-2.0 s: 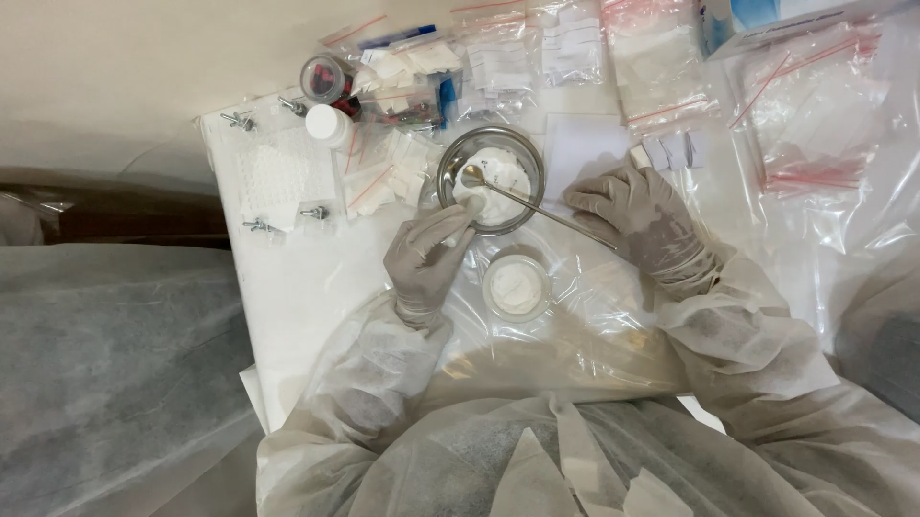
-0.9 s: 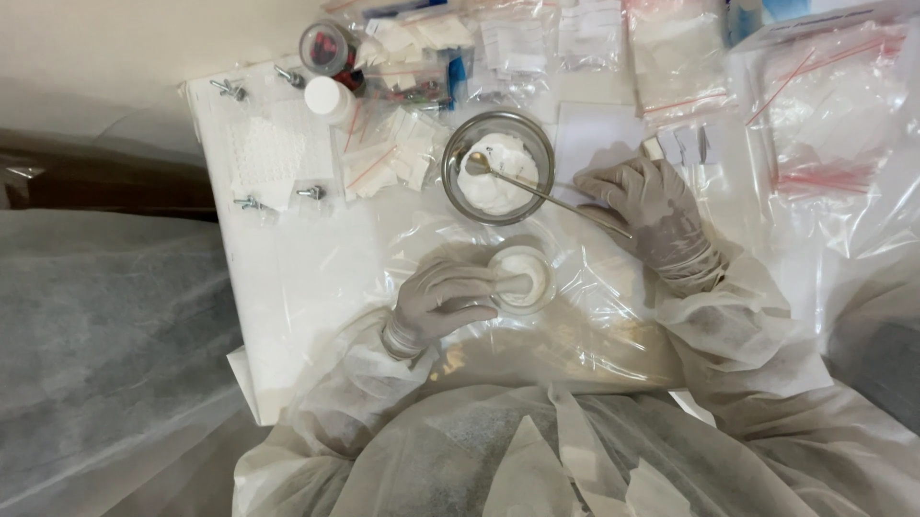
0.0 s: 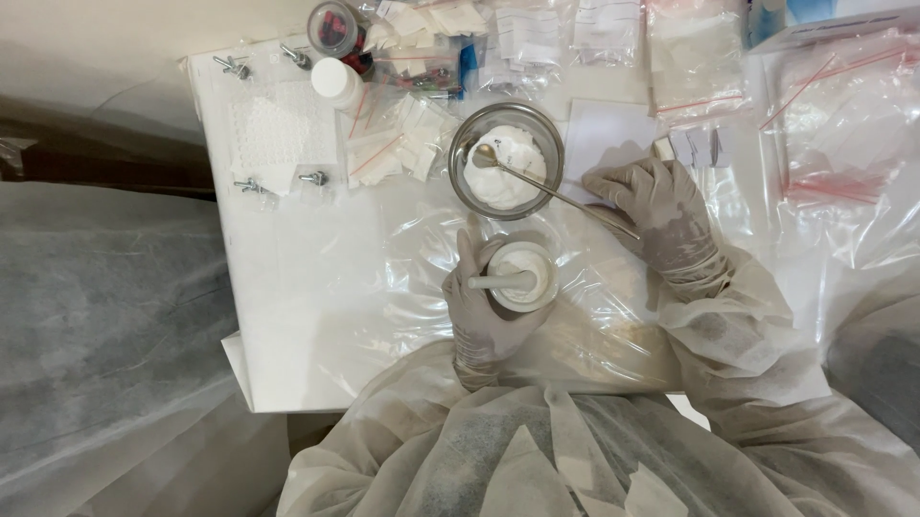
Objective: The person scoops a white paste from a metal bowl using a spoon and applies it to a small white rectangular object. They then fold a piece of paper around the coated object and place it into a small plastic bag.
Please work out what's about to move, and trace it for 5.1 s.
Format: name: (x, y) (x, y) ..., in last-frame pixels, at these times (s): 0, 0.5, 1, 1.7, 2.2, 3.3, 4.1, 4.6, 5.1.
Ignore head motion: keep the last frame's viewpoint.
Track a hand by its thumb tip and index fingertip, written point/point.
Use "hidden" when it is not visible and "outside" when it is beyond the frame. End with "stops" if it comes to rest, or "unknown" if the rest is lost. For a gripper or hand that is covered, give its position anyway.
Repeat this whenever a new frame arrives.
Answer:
white ceramic pestle: (502, 281) (390, 239) (376, 230) stops
small white mortar: (520, 276) (412, 231) (401, 216) stops
white paper sheet: (611, 135) (611, 135) (611, 135) (637, 149) (626, 232) (528, 297) (525, 291) (525, 282) (524, 282)
left hand: (556, 291)/(458, 236) (456, 256)/(346, 203) (434, 271)/(323, 253) (539, 300)/(556, 279) (551, 295)/(568, 270) (506, 290)/(504, 262) (518, 259)/(510, 248) (509, 254)/(496, 259) (501, 261)/(488, 255)
right hand: (600, 209)/(593, 182) (584, 201)/(581, 161) (598, 204)/(588, 177) (691, 138)/(702, 132) (605, 198)/(606, 193) (573, 302)/(569, 271) (534, 266)/(537, 253) (549, 268)/(556, 255) (546, 275)/(558, 248)

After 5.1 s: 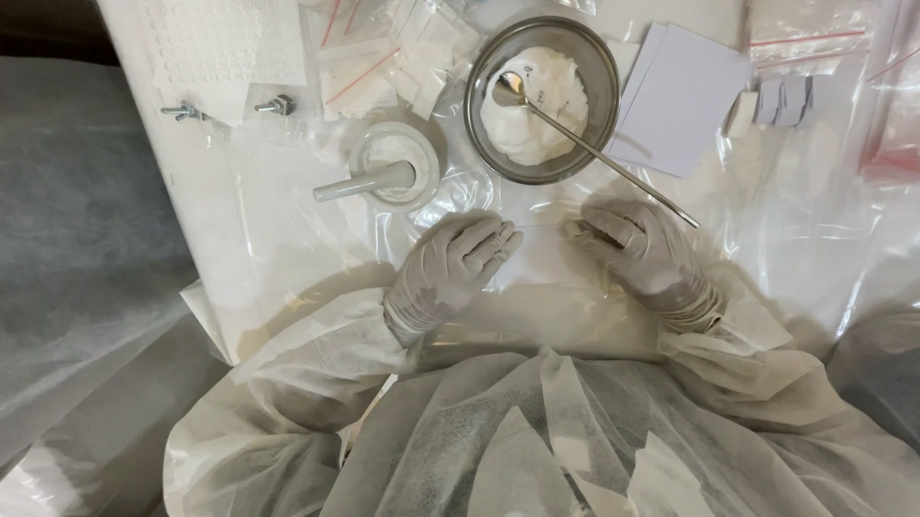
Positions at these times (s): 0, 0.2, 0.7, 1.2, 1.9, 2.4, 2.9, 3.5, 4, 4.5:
long metal spoon: (595, 152) (595, 152) (595, 152) (595, 152) (601, 155) (613, 148) (662, 131) (648, 135) (657, 126) (658, 126)
white paper sheet: (543, 254) (547, 254) (571, 250) (551, 262) (551, 236) (569, 249) (580, 261) (568, 253) (574, 248) (576, 249)
left hand: (522, 234)/(508, 228) (512, 256)/(512, 234) (505, 263)/(507, 241) (496, 273)/(519, 247) (520, 255)/(512, 211) (531, 227)/(527, 219) (571, 242)/(557, 233) (567, 226)/(544, 213) (568, 225)/(554, 220) (559, 221)/(550, 220)
right hand: (567, 241)/(584, 210) (604, 234)/(603, 215) (489, 329)/(493, 237) (563, 308)/(588, 224) (653, 223)/(669, 198) (638, 189)/(657, 160) (703, 144)/(682, 127) (683, 133)/(657, 128) (722, 123)/(686, 119) (728, 117)/(689, 114)

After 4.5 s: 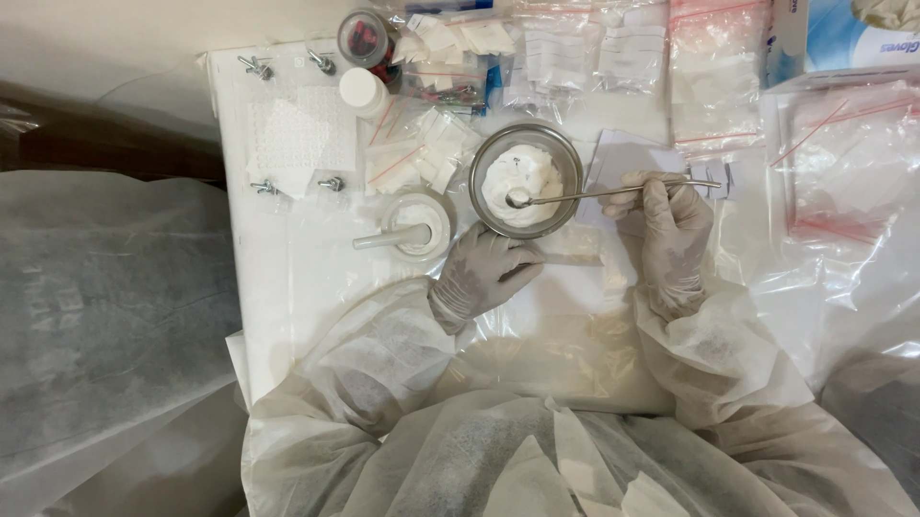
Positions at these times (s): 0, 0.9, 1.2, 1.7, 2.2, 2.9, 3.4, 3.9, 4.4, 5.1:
long metal spoon: (614, 191) (643, 222) (635, 218) (636, 218) (638, 188) (609, 195) (619, 193) (659, 222) (648, 225) (642, 220)
left hand: (542, 259)/(535, 258) (530, 251)/(518, 256) (526, 251)/(523, 253) (526, 247)/(522, 253) (535, 249)/(526, 253) stops
right hand: (658, 179)/(633, 180) (676, 201)/(657, 212) (647, 199)/(638, 218) (660, 191)/(645, 205) (680, 186)/(661, 181) (631, 195)/(620, 188) (647, 183)/(640, 195) (694, 208)/(673, 207) (672, 207)/(691, 234) (668, 202)/(663, 222)

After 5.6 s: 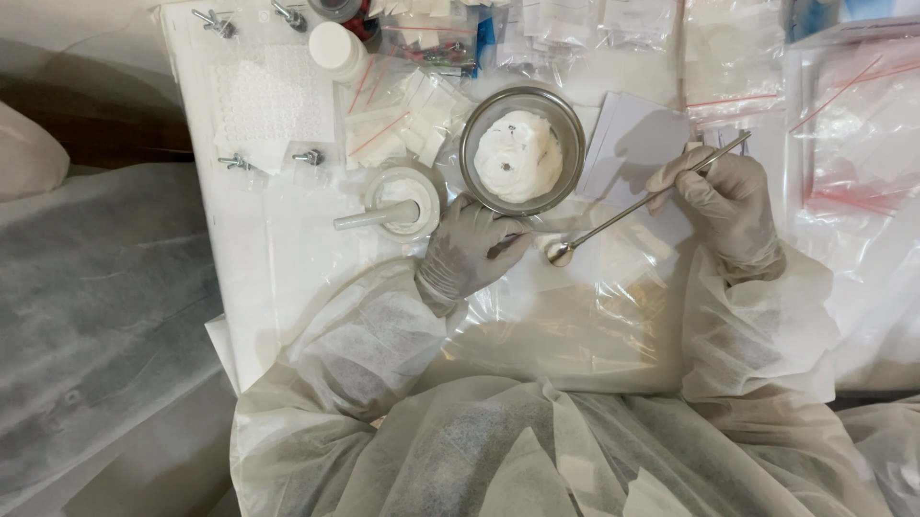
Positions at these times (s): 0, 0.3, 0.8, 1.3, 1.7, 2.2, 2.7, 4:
long metal spoon: (650, 197) (675, 177) (606, 166) (592, 170) (592, 170) (592, 170) (599, 172) (667, 275)
white paper sheet: (548, 250) (550, 250) (555, 255) (550, 261) (553, 269) (557, 270) (575, 266) (564, 262)
left hand: (532, 230)/(524, 227) (534, 233)/(522, 234) (538, 234)/(531, 236) (536, 243)/(526, 242) (541, 248)/(531, 249) (543, 249)/(534, 250) (557, 250)/(550, 251) (539, 243)/(567, 235)
right hand: (683, 177)/(663, 187) (724, 168)/(693, 164) (626, 171)/(628, 155) (827, 217)/(805, 197) (609, 300)/(611, 286) (649, 282)/(647, 268) (624, 187)/(628, 160) (711, 275)/(689, 267)

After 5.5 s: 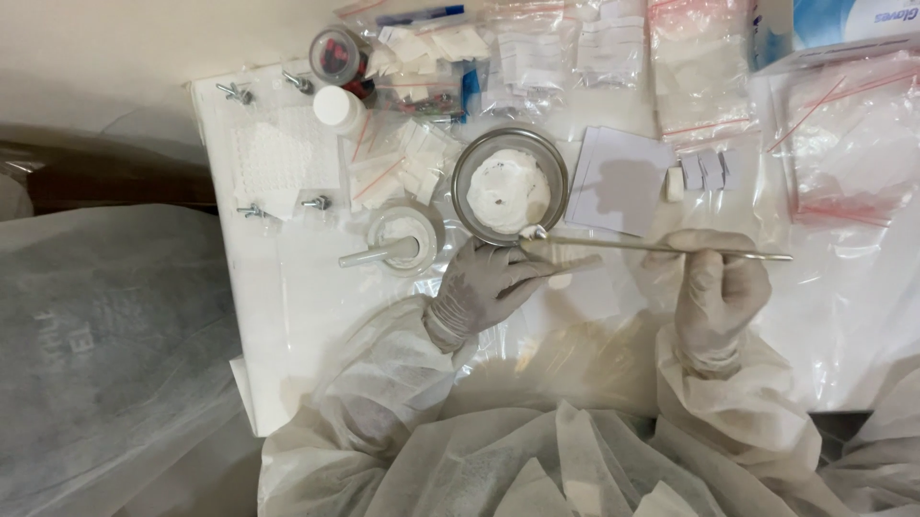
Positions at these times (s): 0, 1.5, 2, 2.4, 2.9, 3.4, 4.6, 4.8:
long metal spoon: (654, 247) (580, 205) stops
white paper sheet: (563, 286) (574, 292) (561, 296) (562, 295) (554, 302) (567, 297) stops
left hand: (544, 274)/(558, 265) (555, 282)/(562, 272) (552, 280)/(552, 278) (546, 289)/(543, 283) (545, 335)/(532, 292) (601, 354)/(551, 289) (582, 368)/(556, 294) (565, 371)/(555, 298)
right hand: (704, 256)/(686, 258) (611, 293)/(615, 266) (564, 277)/(586, 265) (578, 275)/(586, 270) (587, 292)/(581, 277) (590, 291)/(577, 277) (565, 332)/(575, 263) (571, 324)/(585, 259)

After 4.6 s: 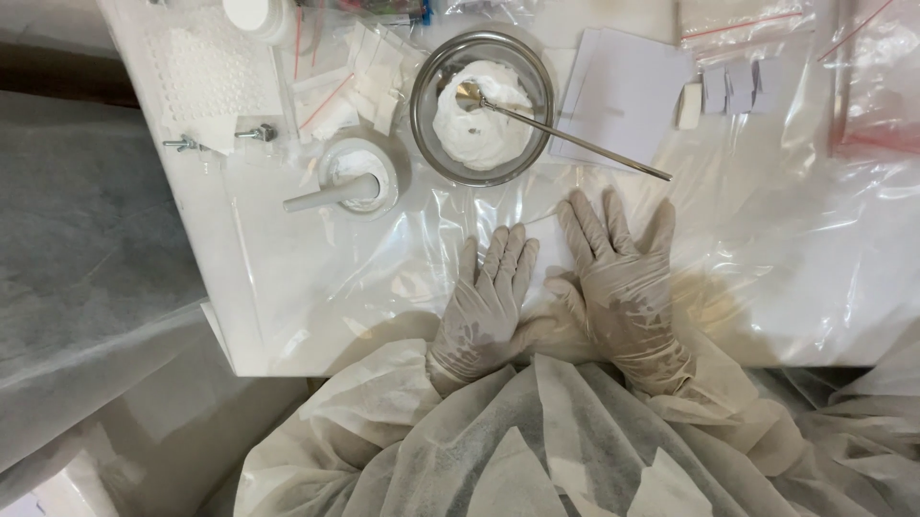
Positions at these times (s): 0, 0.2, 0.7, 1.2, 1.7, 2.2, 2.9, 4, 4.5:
white paper sheet: (548, 248) (546, 251) (564, 250) (562, 247) (575, 235) (575, 229) (575, 228) (574, 224) (572, 220)
left hand: (560, 322)/(534, 242) (541, 324)/(533, 246) (544, 281)/(535, 249) (539, 230)/(537, 216) (564, 215)/(565, 206) (563, 214)/(572, 203) (562, 212)/(578, 197) (555, 229)/(573, 216) (554, 228)/(570, 201)
right hand: (543, 284)/(558, 206) (550, 276)/(570, 202) (616, 283)/(638, 236) (627, 275)/(614, 255) (644, 256)/(621, 246) (633, 245)/(623, 241) (610, 247)/(609, 235) (601, 215)/(628, 213) (587, 233)/(611, 227)

